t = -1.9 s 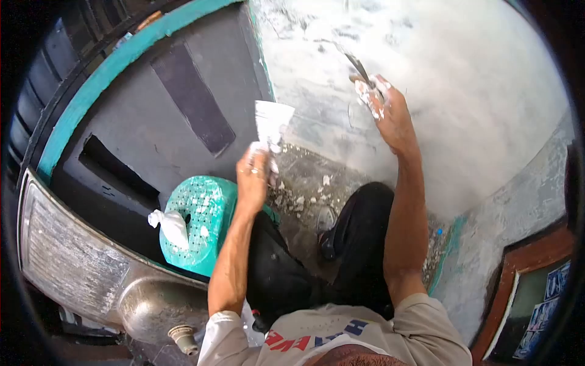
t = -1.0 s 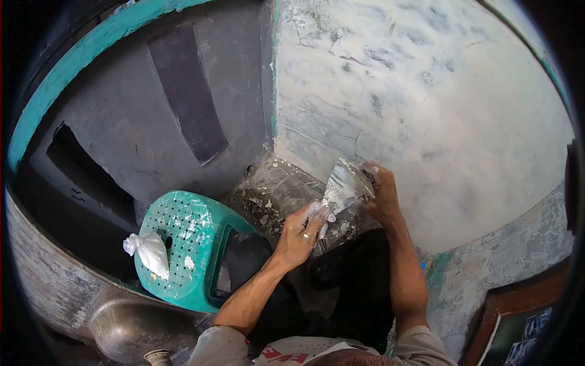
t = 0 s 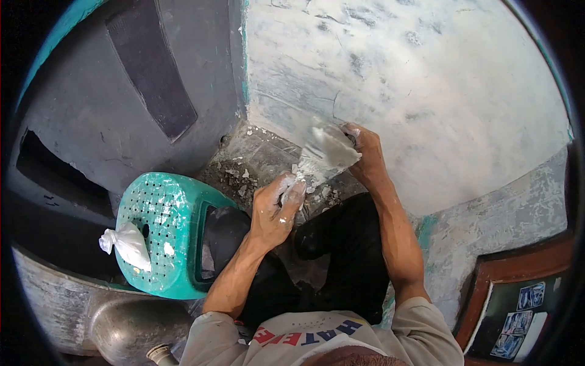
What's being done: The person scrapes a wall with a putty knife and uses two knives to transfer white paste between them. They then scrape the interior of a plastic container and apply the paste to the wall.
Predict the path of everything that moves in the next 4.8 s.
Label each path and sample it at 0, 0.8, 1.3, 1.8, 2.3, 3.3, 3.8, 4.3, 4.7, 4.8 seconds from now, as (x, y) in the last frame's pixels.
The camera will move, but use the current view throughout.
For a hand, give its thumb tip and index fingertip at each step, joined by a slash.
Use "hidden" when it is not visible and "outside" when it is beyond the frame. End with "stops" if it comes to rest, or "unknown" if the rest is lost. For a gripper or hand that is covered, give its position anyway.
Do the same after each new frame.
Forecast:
silver putty knife: (309, 171) (297, 146) (283, 139) (297, 141) (285, 137) (291, 162) (301, 156) (301, 159) (305, 158) (306, 158)
rusty putty knife: (344, 140) (345, 123) (342, 119) (342, 124) (342, 125) outside outside outside outside outside
left hand: (301, 185)/(299, 197) (290, 170)/(288, 159) (276, 165)/(273, 144) (289, 170)/(286, 143) (277, 163)/(273, 141) (286, 185)/(279, 165) (297, 177)/(293, 160) (296, 178)/(291, 161) (301, 179)/(297, 162) (301, 180)/(297, 163)
right hand: (336, 144)/(337, 132) (350, 136)/(352, 111) (345, 141)/(352, 118) (346, 145)/(350, 120) (348, 146)/(354, 125) (291, 13)/outside outside outside outside outside

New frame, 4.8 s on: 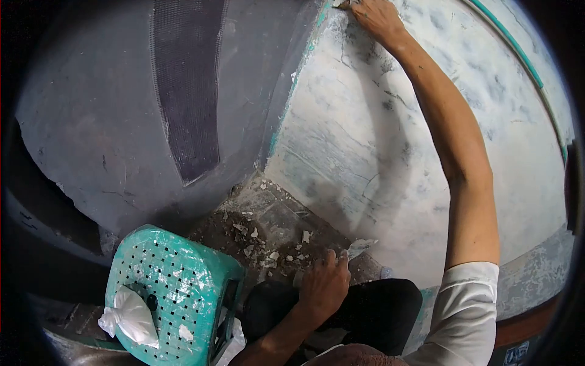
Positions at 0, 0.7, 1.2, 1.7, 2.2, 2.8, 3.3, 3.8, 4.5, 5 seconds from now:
rusty putty knife: (346, 5) (341, 4) outside (375, 25) outside (346, 14) (350, 7) outside outside (376, 14)
right hand: (359, 9)/(358, 5) (348, 5)/(352, 4) (370, 7)/(369, 2) (379, 36)/(375, 26) (348, 15)/(352, 15) (343, 23)/(351, 26) (361, 17)/(357, 10) outside outside (388, 21)/(392, 19)

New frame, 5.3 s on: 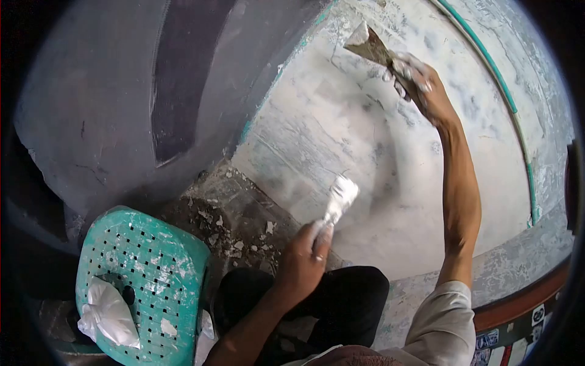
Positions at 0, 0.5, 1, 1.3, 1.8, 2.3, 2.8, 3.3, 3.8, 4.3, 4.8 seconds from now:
silver putty knife: (335, 210) (343, 224) (339, 216) (333, 203) (333, 204) (330, 211) (341, 214) (332, 211) (328, 210) (322, 207) (320, 206)
rusty putty knife: (383, 56) (384, 203) (385, 196) (395, 201) (375, 202) (389, 149) (358, 17) (382, 14) (369, 10) (355, 7) (353, 19)
left hand: (327, 230)/(324, 233) (331, 237)/(332, 248) (327, 240)/(329, 241) (324, 231)/(324, 229) (327, 240)/(323, 210) (324, 244)/(318, 216) (335, 237)/(332, 218) (327, 237)/(321, 216) (324, 233)/(318, 214) (317, 231)/(311, 211) (315, 231)/(309, 210)
right hand: (404, 63)/(390, 59) (401, 214)/(391, 201) (391, 212)/(388, 199) (406, 224)/(403, 205) (387, 227)/(383, 206) (396, 168)/(394, 157) (378, 4)/(382, 4) (389, 17)/(395, 15) (363, 16)/(367, 15) (363, 12)/(359, 7) (360, 29)/(355, 21)

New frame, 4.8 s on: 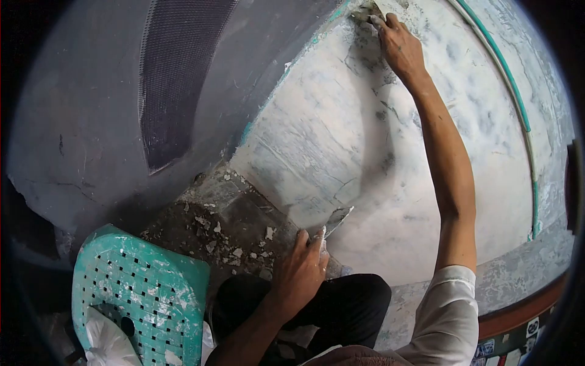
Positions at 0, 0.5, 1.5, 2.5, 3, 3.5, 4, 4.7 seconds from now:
rusty putty knife: (375, 18) (381, 31) (384, 21) (352, 23) (358, 21) (364, 20) (370, 18) (384, 26)
right hand: (382, 30)/(377, 20) (386, 48)/(383, 41) (396, 19)/(397, 23) (360, 22)/(364, 22) (377, 14)/(376, 14) (376, 10)/(381, 10) (372, 17)/(379, 19) (385, 32)/(388, 36)

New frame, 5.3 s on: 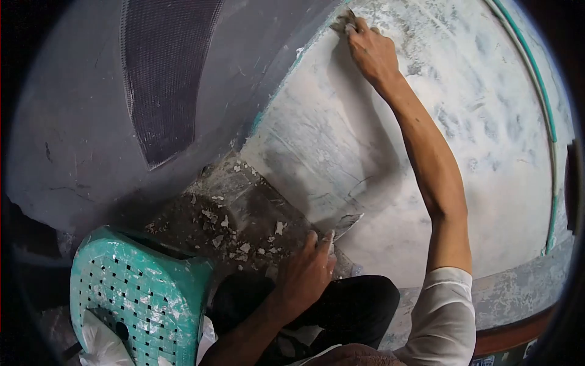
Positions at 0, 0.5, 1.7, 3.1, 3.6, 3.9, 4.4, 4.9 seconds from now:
rusty putty knife: (348, 23) (369, 23) outside outside outside outside outside (426, 4)
right hand: (354, 38)/(353, 34) (378, 33)/(373, 26) (400, 7)/(398, 1) outside outside unknown

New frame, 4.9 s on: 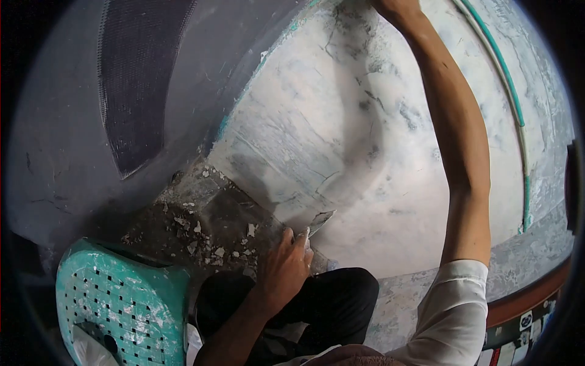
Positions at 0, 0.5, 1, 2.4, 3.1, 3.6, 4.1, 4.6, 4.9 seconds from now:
silver putty knife: (314, 226) (314, 227) (312, 226) (367, 266) (386, 297) (384, 287) (358, 263) (347, 277) (373, 288)
rusty putty knife: (390, 5) (408, 12) (378, 15) (401, 248) (400, 280) (408, 269) (383, 288) (386, 283) (406, 265)
left hand: (309, 252)/(302, 231) (309, 252)/(301, 233) (307, 254)/(299, 233) (350, 275)/(347, 286) (375, 306)/(364, 315) (373, 306)/(364, 311) (358, 299)/(357, 274) (343, 304)/(346, 278) (356, 311)/(376, 292)
right hand: outside (417, 21)/(405, 9) (387, 12)/(391, 14) (403, 260)/(407, 250) (396, 283)/(404, 275) (408, 281)/(414, 273) (385, 309)/(394, 295) (370, 314)/(395, 298) (400, 292)/(408, 282)

